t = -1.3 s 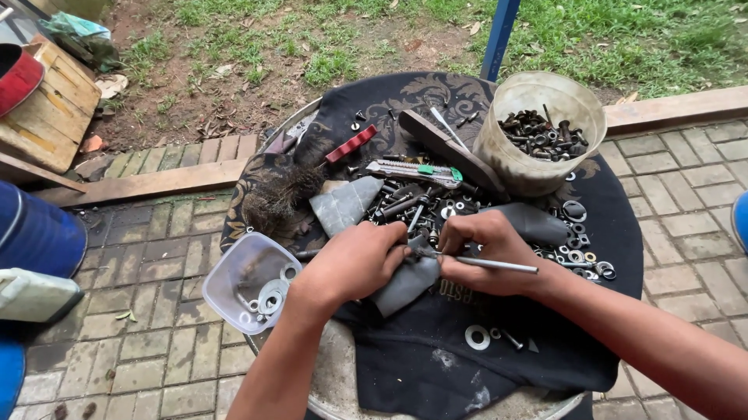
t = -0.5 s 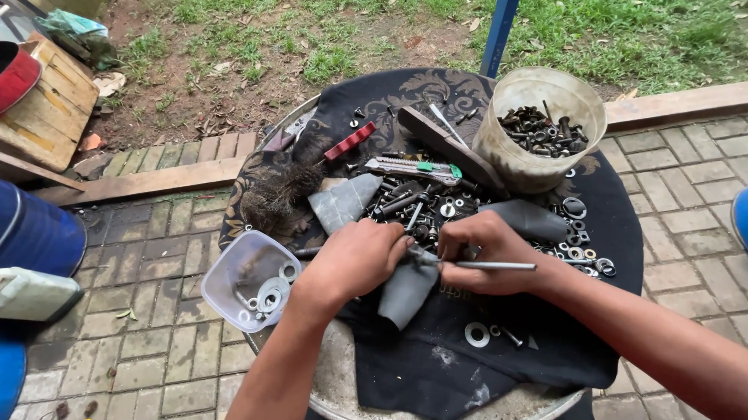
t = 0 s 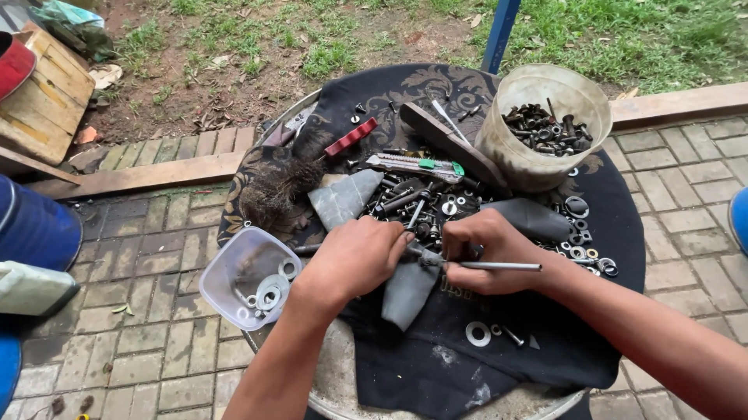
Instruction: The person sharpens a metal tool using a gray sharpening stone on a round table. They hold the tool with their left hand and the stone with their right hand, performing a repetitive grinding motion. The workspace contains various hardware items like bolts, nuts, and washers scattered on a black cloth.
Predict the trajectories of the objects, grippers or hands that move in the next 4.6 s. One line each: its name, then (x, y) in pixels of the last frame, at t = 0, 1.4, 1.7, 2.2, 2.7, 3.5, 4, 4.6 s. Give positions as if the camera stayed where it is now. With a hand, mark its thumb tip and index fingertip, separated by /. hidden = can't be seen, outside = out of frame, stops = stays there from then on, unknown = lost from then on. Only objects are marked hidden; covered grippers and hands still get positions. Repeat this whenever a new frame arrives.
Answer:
left hand: (408, 235)/(391, 251) (396, 263)/(402, 257) (398, 263)/(405, 257) (397, 263)/(404, 257) (398, 263)/(405, 257) (397, 263)/(404, 258) (401, 257)/(409, 254) (410, 249)/(408, 251)

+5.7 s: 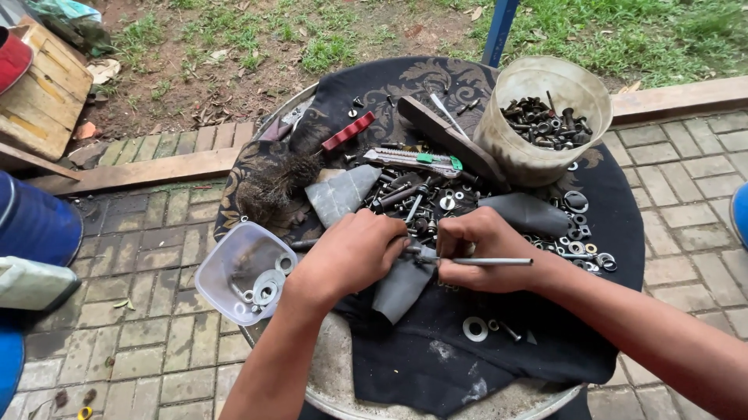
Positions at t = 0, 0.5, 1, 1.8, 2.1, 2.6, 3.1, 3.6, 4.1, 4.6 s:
left hand: (403, 239)/(401, 247) (400, 237)/(399, 239) (406, 250)/(398, 241) (396, 248)/(400, 246) (399, 246)/(401, 248) (399, 246)/(399, 244) (403, 240)/(389, 248) stops

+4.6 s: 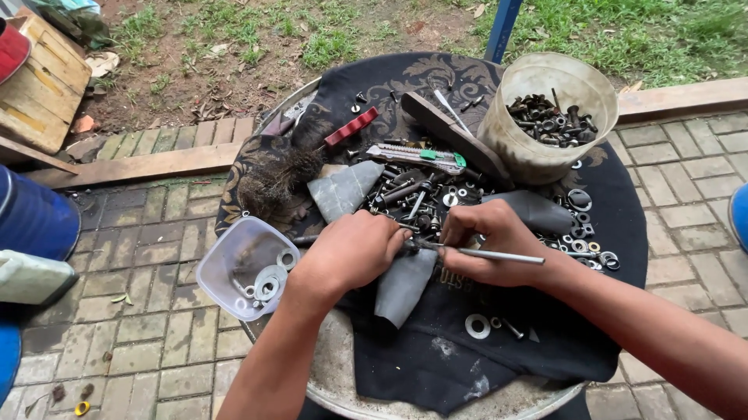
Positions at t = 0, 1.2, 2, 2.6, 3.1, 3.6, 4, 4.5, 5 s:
long silver metal rod: (489, 254) (483, 264) (483, 272) (486, 268) (492, 263) (484, 285) (483, 279) (488, 262) (489, 255)
left hand: (404, 233)/(390, 250) (394, 248)/(396, 240) (398, 247)/(400, 244) (400, 242)/(396, 243) (405, 240)/(389, 255) (402, 242)/(386, 259) stops
right hand: (440, 248)/(454, 250) (435, 256)/(454, 262) (431, 262)/(454, 266) (433, 259)/(454, 263) (435, 247)/(457, 255) (429, 275)/(456, 278) (426, 271)/(453, 276) (435, 258)/(455, 264) (436, 251)/(458, 257)

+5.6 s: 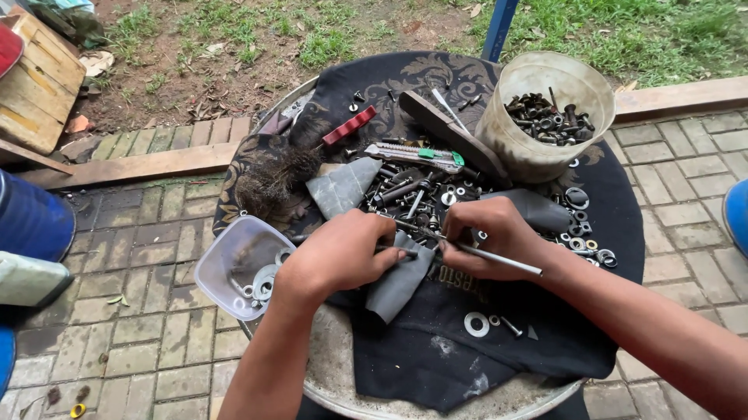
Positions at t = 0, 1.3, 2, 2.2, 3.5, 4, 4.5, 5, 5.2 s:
left hand: (399, 252)/(383, 253) (392, 249)/(395, 240) (393, 253)/(391, 245) (391, 254)/(391, 249) stops
right hand: (437, 240)/(458, 245) (438, 249)/(455, 254) (435, 251)/(452, 254) (437, 251)/(452, 254) (435, 258)/(452, 263) (433, 255)/(451, 258) (432, 260)/(450, 265) (433, 257)/(451, 262) (432, 263)/(450, 267)

